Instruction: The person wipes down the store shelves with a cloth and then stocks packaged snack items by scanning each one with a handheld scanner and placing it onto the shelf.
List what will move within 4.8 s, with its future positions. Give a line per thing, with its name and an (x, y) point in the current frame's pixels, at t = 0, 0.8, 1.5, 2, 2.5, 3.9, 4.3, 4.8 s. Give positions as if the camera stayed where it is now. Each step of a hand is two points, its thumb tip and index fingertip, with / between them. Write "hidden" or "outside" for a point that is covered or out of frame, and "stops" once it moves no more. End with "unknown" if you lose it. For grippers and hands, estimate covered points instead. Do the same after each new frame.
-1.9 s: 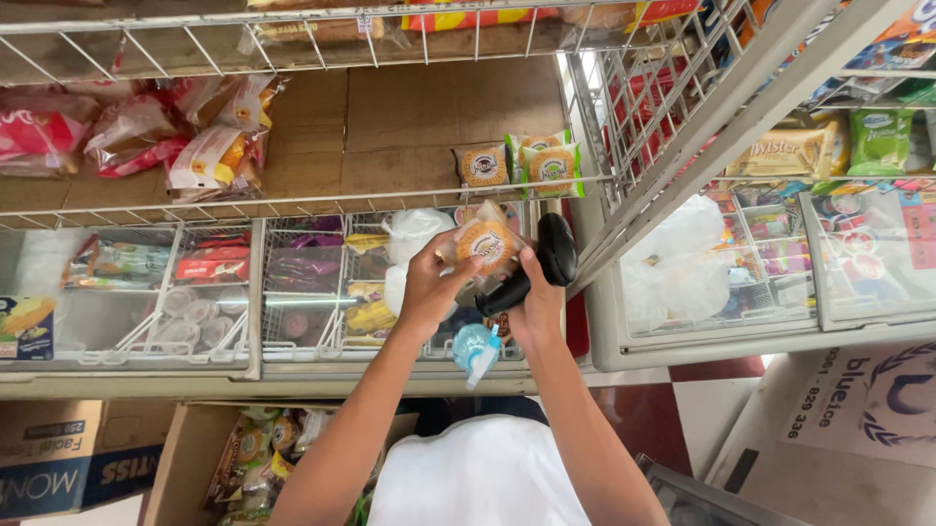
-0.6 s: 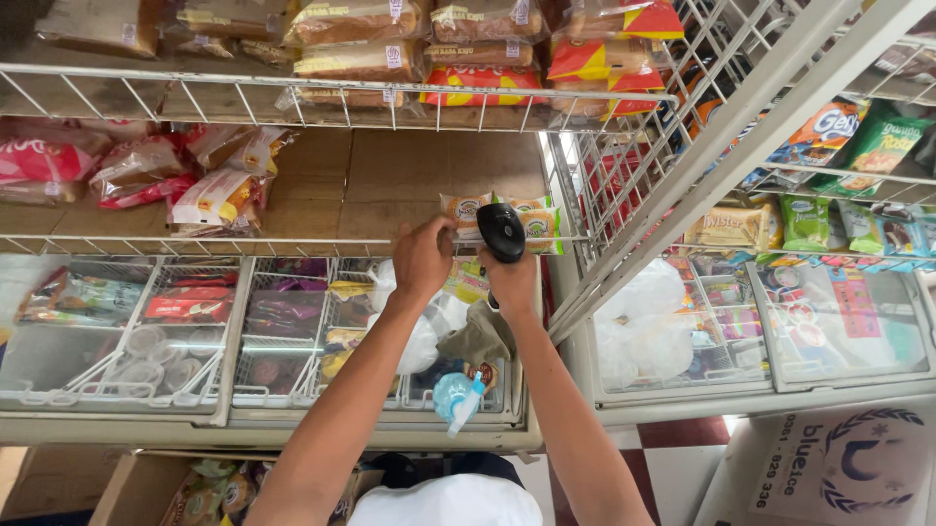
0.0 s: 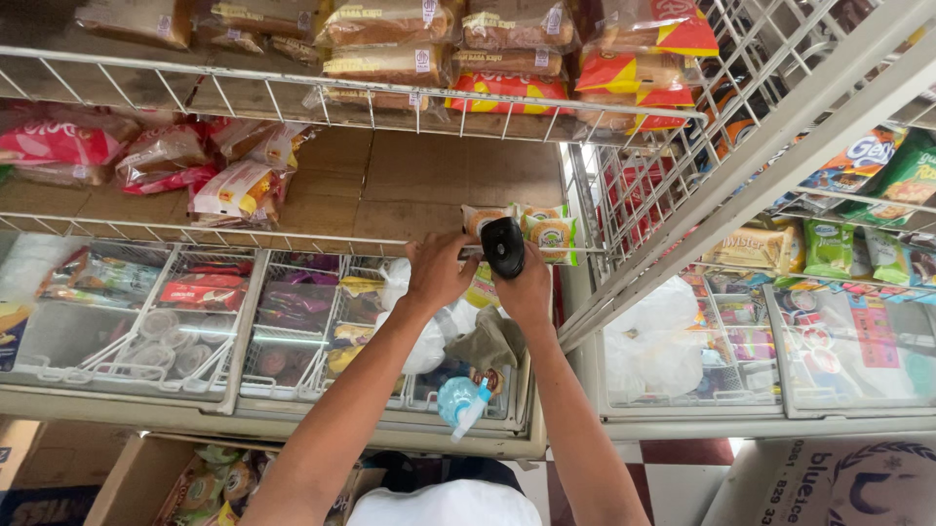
black handheld barcode scanner: (502, 247) (472, 280) (312, 438) (321, 445) (322, 441) (311, 402) (355, 365) (416, 360)
round pastry in green wrapper: hidden hidden (324, 476) (324, 476) (325, 470) (282, 439) (323, 396) (368, 409)
left hand: (474, 260)/(475, 241) (418, 302)/(420, 297) (305, 493)/(302, 490) (323, 470)/(300, 464) (319, 486)/(308, 472) (280, 472)/(278, 463) (314, 432)/(300, 420) (352, 422)/(345, 405)
right hand: (494, 263)/(509, 241) (448, 296)/(465, 282) (306, 463)/(308, 458) (313, 466)/(318, 463) (317, 462)/(321, 458) (301, 421)/(306, 410) (333, 399)/(342, 368) (396, 375)/(393, 354)

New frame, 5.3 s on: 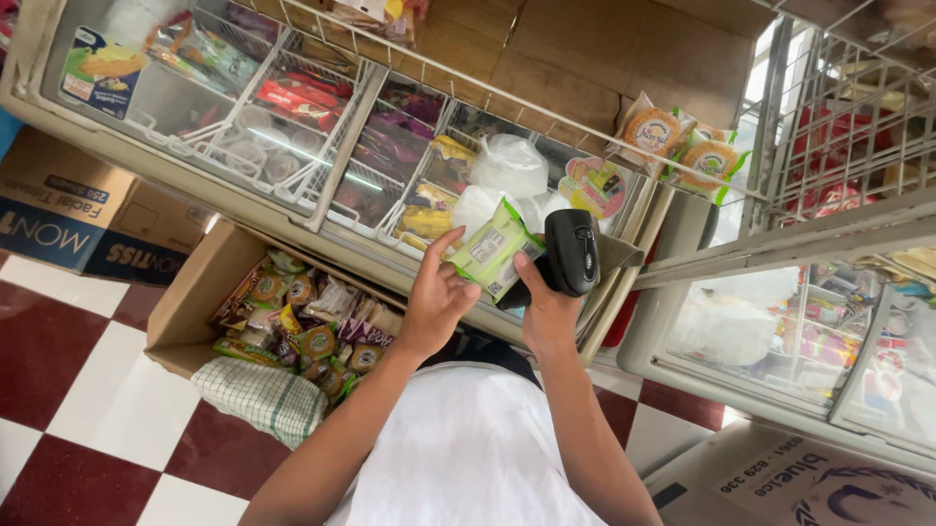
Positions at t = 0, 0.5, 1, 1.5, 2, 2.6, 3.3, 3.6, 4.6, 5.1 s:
black handheld barcode scanner: (569, 253) (597, 259) (593, 284) (669, 277) (723, 285) (749, 252) (706, 220) (699, 215) (709, 215) (642, 240)
round pastry in green wrapper: (494, 250) (530, 249) (561, 230) (614, 256) (686, 238) (740, 187) (753, 155) (760, 161) (761, 166) (724, 157)
left hand: (467, 280)/(461, 233) (529, 267)/(525, 239) (559, 247)/(555, 220) (575, 259)/(618, 249) (662, 266)/(663, 220) (727, 203)/(711, 184) (740, 159)/(723, 133) (740, 163)/(726, 140) (740, 157)/(743, 155) (640, 197)/(641, 194)
right hand: (520, 261)/(546, 233) (562, 268)/(575, 252) (562, 300)/(567, 294) (663, 274)/(646, 256) (680, 268)/(707, 255) (716, 241)/(736, 225) (690, 229)/(720, 209) (685, 230)/(731, 187) (695, 231)/(752, 188) (645, 257)/(662, 221)

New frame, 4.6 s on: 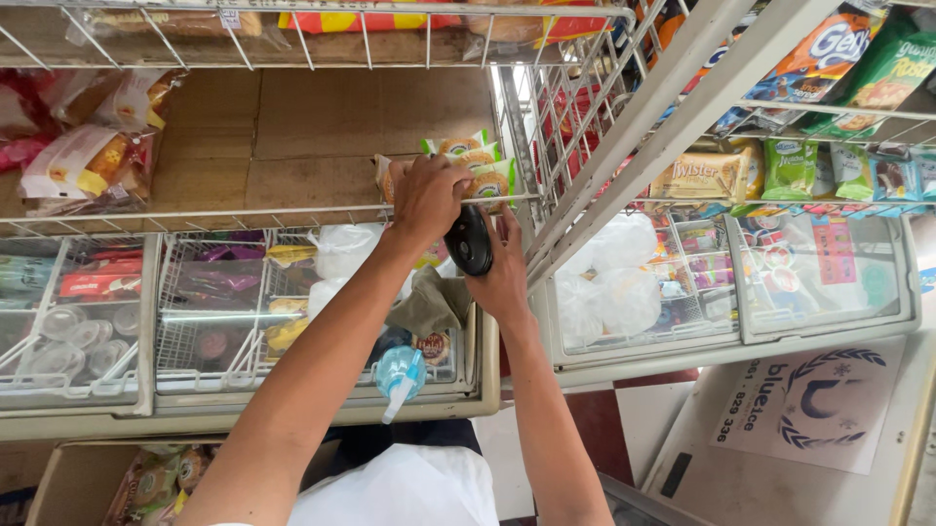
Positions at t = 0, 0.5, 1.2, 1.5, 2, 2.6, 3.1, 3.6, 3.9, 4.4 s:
black handheld barcode scanner: (468, 241) (387, 299) (266, 427) (279, 432) (280, 431) (250, 420) (242, 395) (264, 370) (288, 361) (289, 386)
round pastry in green wrapper: hidden hidden hidden hidden hidden (217, 458) (190, 445) (210, 415) (233, 405) (216, 381)
left hand: (466, 182)/(469, 178) (346, 267)/(351, 263) (238, 498)/(240, 494) (293, 478)/(289, 469) (307, 483)/(300, 479) (208, 485)/(207, 488) (167, 473)/(150, 447) (179, 437)/(189, 414) (190, 416)/(210, 401) (201, 373)/(206, 369)
right hand: (469, 258)/(484, 205) (400, 312)/(392, 276) (254, 451)/(264, 447) (269, 456)/(279, 450) (272, 455)/(280, 449) (233, 448)/(246, 434) (223, 428)/(232, 396) (239, 417)/(250, 377) (259, 397)/(272, 365) (270, 411)/(283, 390)

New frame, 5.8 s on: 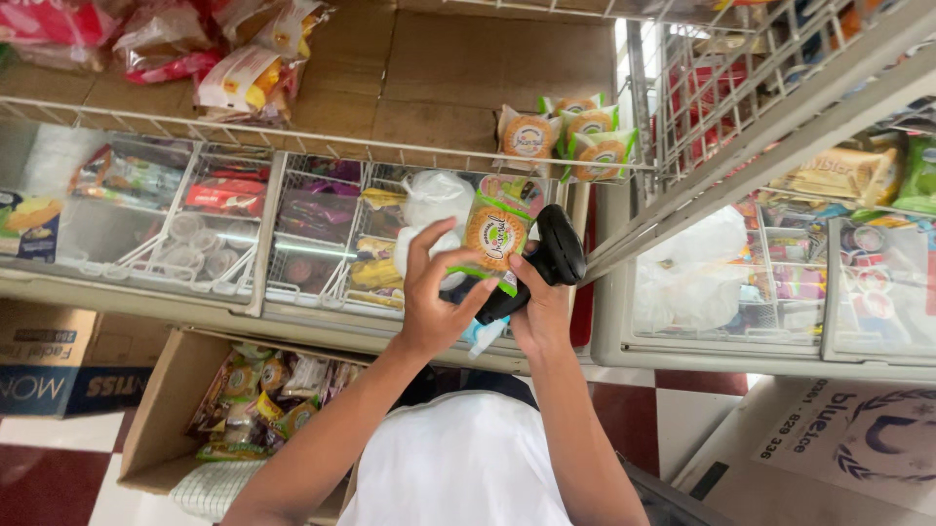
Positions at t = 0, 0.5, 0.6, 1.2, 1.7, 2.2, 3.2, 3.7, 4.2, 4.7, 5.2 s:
black handheld barcode scanner: (554, 251) (634, 248) (632, 238) (583, 208) (575, 207) (598, 200) (578, 220) (389, 292) (371, 343) (367, 337) (368, 331)
round pastry in green wrapper: (497, 231) (567, 186) (573, 159) (605, 134) (615, 139) (622, 139) (614, 129) stops
round pastry in tan wrapper: (306, 376) (306, 376) (306, 376) (306, 376) (306, 376) (306, 376) (306, 376) (306, 376) (306, 376) (306, 376) (300, 323)
left hand: (497, 286)/(481, 258) (581, 211)/(564, 195) (584, 186)/(569, 174) (611, 154)/(595, 129) (623, 153)/(600, 117) (627, 140)/(616, 111) (561, 178)/(562, 166) (330, 335)/(337, 337) (351, 380)/(340, 374) (342, 347)/(325, 340) (325, 340)/(321, 336)
right hand: (512, 261)/(527, 243) (597, 240)/(609, 232) (604, 241)/(624, 223) (578, 232)/(621, 169) (573, 228)/(608, 165) (590, 217)/(632, 165) (579, 242)/(591, 215) (382, 318)/(385, 294) (362, 364)/(368, 363) (353, 352)/(360, 344) (353, 344)/(359, 341)

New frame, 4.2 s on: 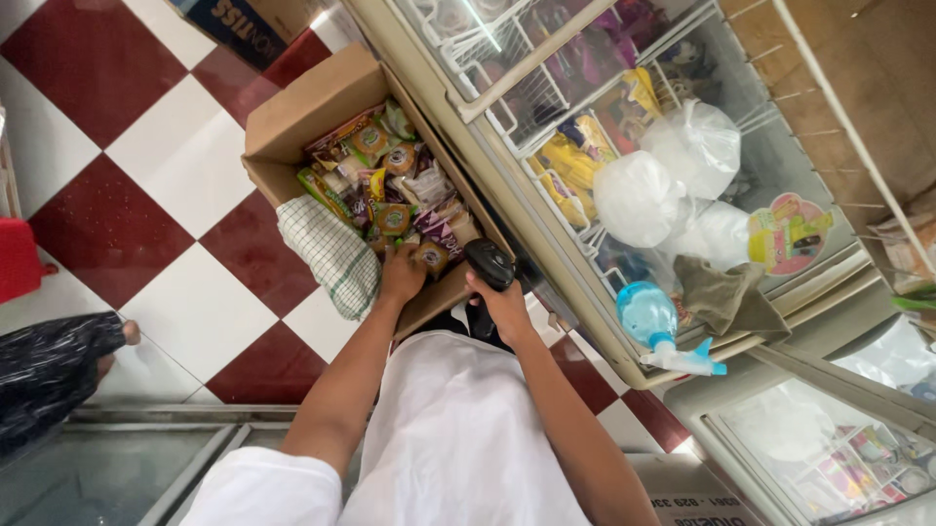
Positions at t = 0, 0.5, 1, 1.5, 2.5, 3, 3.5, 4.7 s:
black handheld barcode scanner: (490, 266) (488, 256) (492, 250) (496, 246) (599, 279) (635, 312) (676, 325) (802, 336)
round pastry in tan wrapper: (426, 187) (426, 187) (427, 171) (420, 181) (553, 291) (607, 343) (673, 356) (840, 371)
left hand: (424, 259)/(417, 244) (430, 214)/(417, 191) (422, 195)/(419, 187) (424, 213)/(413, 195) (538, 287)/(543, 224) (565, 318)/(587, 309) (607, 322)/(640, 298) (707, 326)/(744, 295)
right hand: (469, 278)/(470, 278) (468, 260)/(472, 251) (474, 251)/(472, 246) (477, 246)/(473, 245) (559, 280)/(581, 259) (595, 300)/(615, 295) (633, 313)/(654, 310) (763, 324)/(780, 313)

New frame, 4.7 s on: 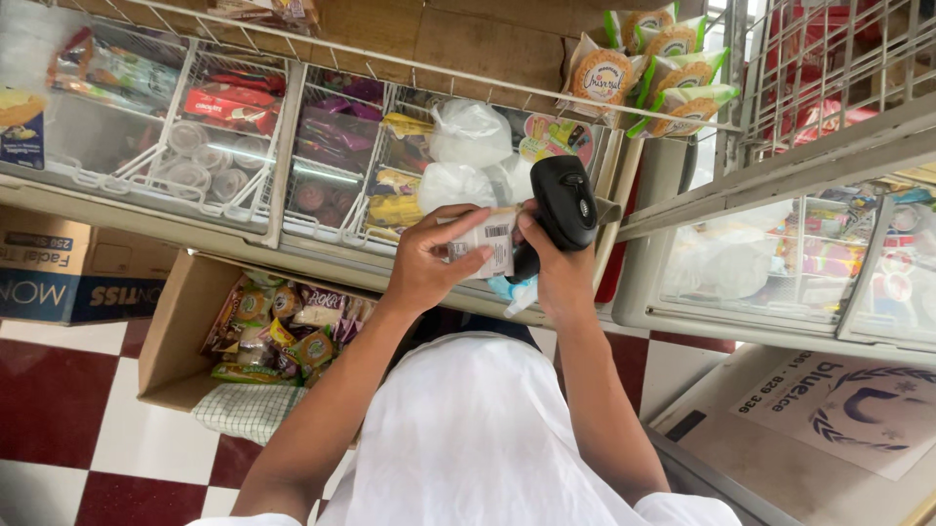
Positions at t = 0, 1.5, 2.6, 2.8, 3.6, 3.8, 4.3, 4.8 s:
black handheld barcode scanner: (562, 205) (597, 238) (657, 183) (634, 175) (589, 135) (589, 136) (574, 138) (581, 152)
round pastry in tan wrapper: (484, 243) (549, 210) (608, 145) (600, 90) (632, 47) (630, 48) (632, 47) (639, 71)
left hand: (487, 255)/(488, 214) (541, 229)/(559, 206) (615, 162)/(590, 120) (595, 111)/(562, 61) (623, 55)/(601, 20) (625, 53)/(600, 21) (622, 46)/(608, 9) (619, 65)/(621, 44)
right hand: (525, 220)/(535, 201) (564, 250)/(562, 234) (613, 186)/(628, 167) (610, 178)/(636, 162) (590, 176)/(630, 94) (592, 171)/(625, 95) (574, 163)/(618, 88) (580, 179)/(623, 105)

